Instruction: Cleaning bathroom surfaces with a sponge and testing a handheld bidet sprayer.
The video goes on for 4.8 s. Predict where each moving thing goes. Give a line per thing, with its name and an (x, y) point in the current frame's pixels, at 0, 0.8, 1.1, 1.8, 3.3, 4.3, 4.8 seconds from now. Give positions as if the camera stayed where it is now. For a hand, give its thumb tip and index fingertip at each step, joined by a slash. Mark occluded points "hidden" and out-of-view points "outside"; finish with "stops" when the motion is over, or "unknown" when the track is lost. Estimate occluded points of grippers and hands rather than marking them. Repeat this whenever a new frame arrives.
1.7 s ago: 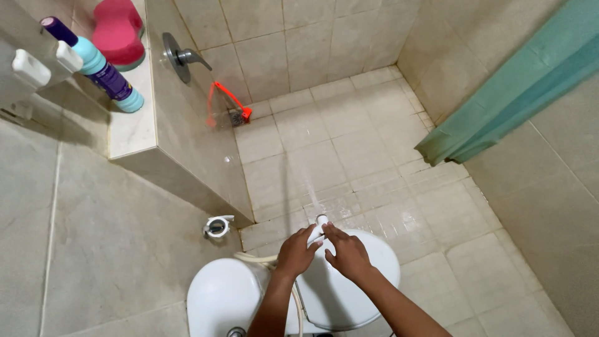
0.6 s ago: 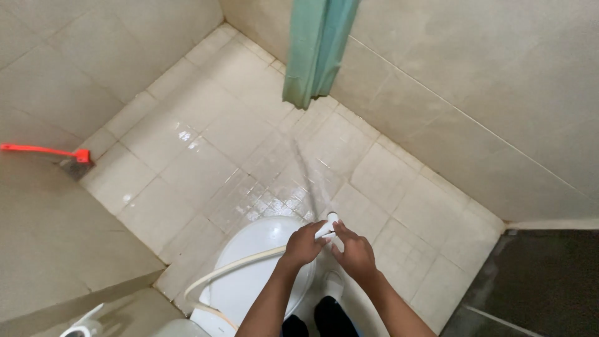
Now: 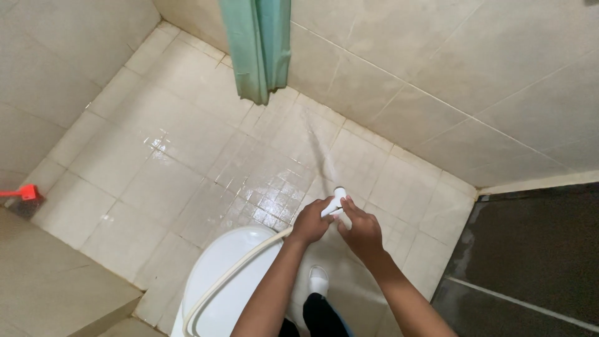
white handheld bidet sprayer with hose: (335, 202) (351, 203) (351, 200) (364, 196) (234, 263) (99, 277) (32, 201)
left hand: (336, 216)/(334, 196) (352, 217)/(347, 197) (349, 215)/(344, 195) (363, 209)/(357, 191) (243, 274)/(228, 261) (116, 279)/(92, 275) (45, 201)/(26, 199)
right hand: (339, 222)/(343, 199) (361, 223)/(358, 200) (360, 221)/(357, 198) (370, 207)/(369, 193) (247, 270)/(237, 256) (138, 275)/(103, 265) (83, 185)/(39, 178)

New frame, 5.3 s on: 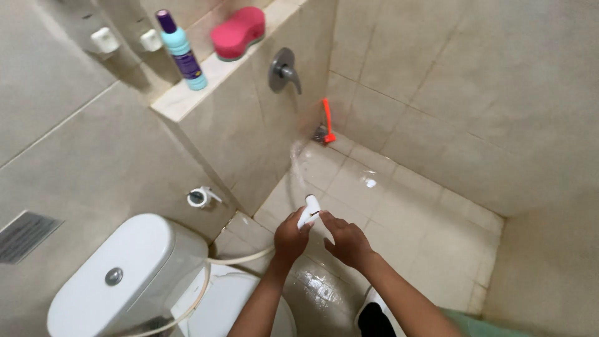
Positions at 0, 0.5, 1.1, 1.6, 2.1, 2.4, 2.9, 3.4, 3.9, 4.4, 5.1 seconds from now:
white handheld bidet sprayer with hose: (310, 211) (248, 215) (209, 296) outside outside outside outside outside outside outside outside
left hand: (312, 223)/(306, 207) (258, 228)/(241, 212) (226, 301)/(198, 297) outside outside outside outside outside outside outside outside
right hand: (326, 243)/(321, 212) (274, 235)/(259, 208) (246, 301)/(219, 282) outside outside outside/(242, 334) outside outside outside outside outside

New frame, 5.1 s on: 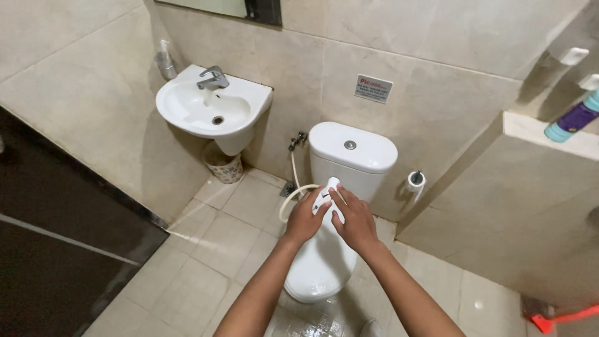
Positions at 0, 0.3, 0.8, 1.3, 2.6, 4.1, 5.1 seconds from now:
white handheld bidet sprayer with hose: (327, 193) (329, 174) (314, 149) (296, 112) (226, 186) (296, 268) (311, 275)
left hand: (329, 202)/(325, 186) (333, 178)/(328, 165) (320, 149)/(315, 141) (302, 110)/(295, 108) (227, 182)/(226, 186) (305, 279)/(292, 272) (338, 272)/(318, 278)
right hand: (335, 212)/(331, 188) (336, 184)/(331, 164) (323, 155)/(315, 139) (310, 116)/(299, 97) (235, 186)/(214, 187) (305, 273)/(291, 281) (321, 278)/(300, 284)

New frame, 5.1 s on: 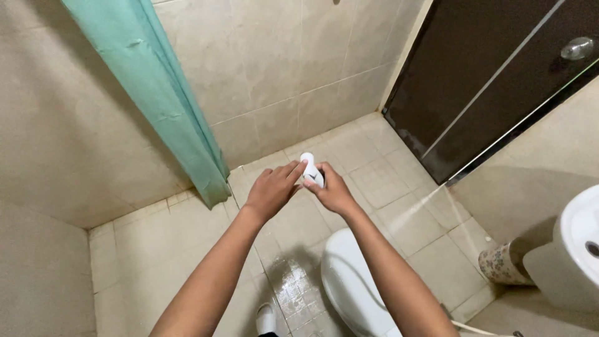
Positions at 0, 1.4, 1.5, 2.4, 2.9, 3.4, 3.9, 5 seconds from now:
white handheld bidet sprayer with hose: (311, 170) (268, 244) (267, 247) (303, 234) (295, 237) (257, 248) (256, 257) (271, 259)
left hand: (298, 188)/(304, 161) (259, 260)/(262, 239) (258, 263)/(259, 243) (296, 256)/(296, 232) (291, 257)/(289, 234) (256, 266)/(252, 245) (254, 269)/(253, 251) (269, 272)/(268, 253)
right hand: (305, 181)/(312, 170) (268, 260)/(275, 241) (266, 262)/(273, 243) (309, 250)/(313, 229) (302, 251)/(304, 232) (264, 262)/(264, 243) (259, 272)/(261, 250) (274, 276)/(277, 254)

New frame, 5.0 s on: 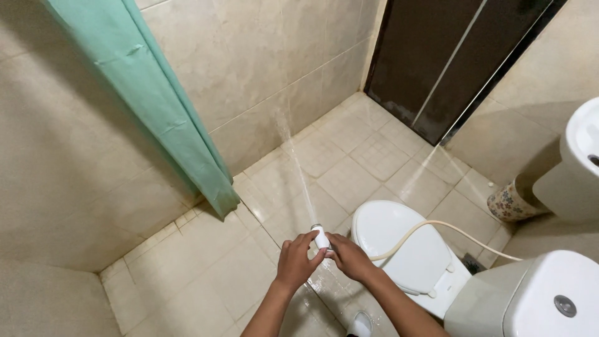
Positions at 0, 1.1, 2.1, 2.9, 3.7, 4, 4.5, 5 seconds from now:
white handheld bidet sprayer with hose: (321, 239) (377, 213) (338, 236) (308, 291) (349, 250) (365, 235) (410, 222) (445, 213)
left hand: (324, 251)/(317, 233) (381, 230)/(378, 208) (341, 250)/(336, 230) (310, 301)/(303, 282) (348, 255)/(343, 238) (364, 237)/(360, 223) (407, 223)/(407, 208) (440, 214)/(447, 203)
right hand: (327, 254)/(323, 233) (381, 229)/(381, 206) (344, 251)/(339, 229) (314, 301)/(311, 283) (352, 256)/(352, 244) (368, 243)/(368, 230) (409, 229)/(415, 219) (439, 219)/(449, 215)

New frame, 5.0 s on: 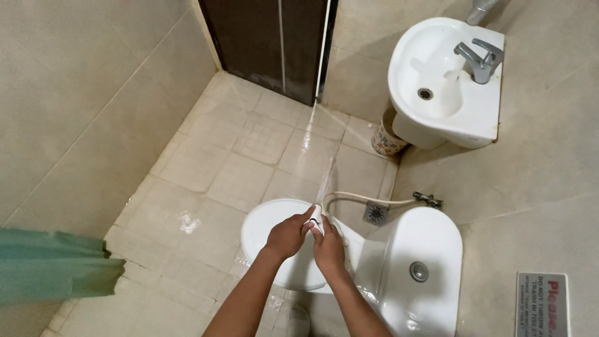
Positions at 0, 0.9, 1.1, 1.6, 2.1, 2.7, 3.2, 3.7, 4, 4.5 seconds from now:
white handheld bidet sprayer with hose: (316, 218) (309, 207) (308, 205) (332, 204) (388, 196) (394, 197) (400, 169) (401, 168) (399, 175) (390, 192)
left hand: (310, 224)/(313, 206) (301, 209)/(307, 194) (300, 208)/(308, 195) (325, 201)/(335, 191) (382, 193)/(392, 185) (389, 196)/(398, 187) (392, 169)/(406, 156) (391, 171)/(405, 158) (389, 176)/(404, 163) (379, 193)/(392, 178)
right hand: (313, 227)/(322, 215) (306, 213)/(318, 202) (305, 213)/(318, 203) (328, 208)/(340, 206) (381, 203)/(396, 202) (387, 206)/(401, 205) (393, 177)/(407, 169) (392, 177)/(406, 169) (390, 183)/(407, 174) (380, 204)/(399, 197)

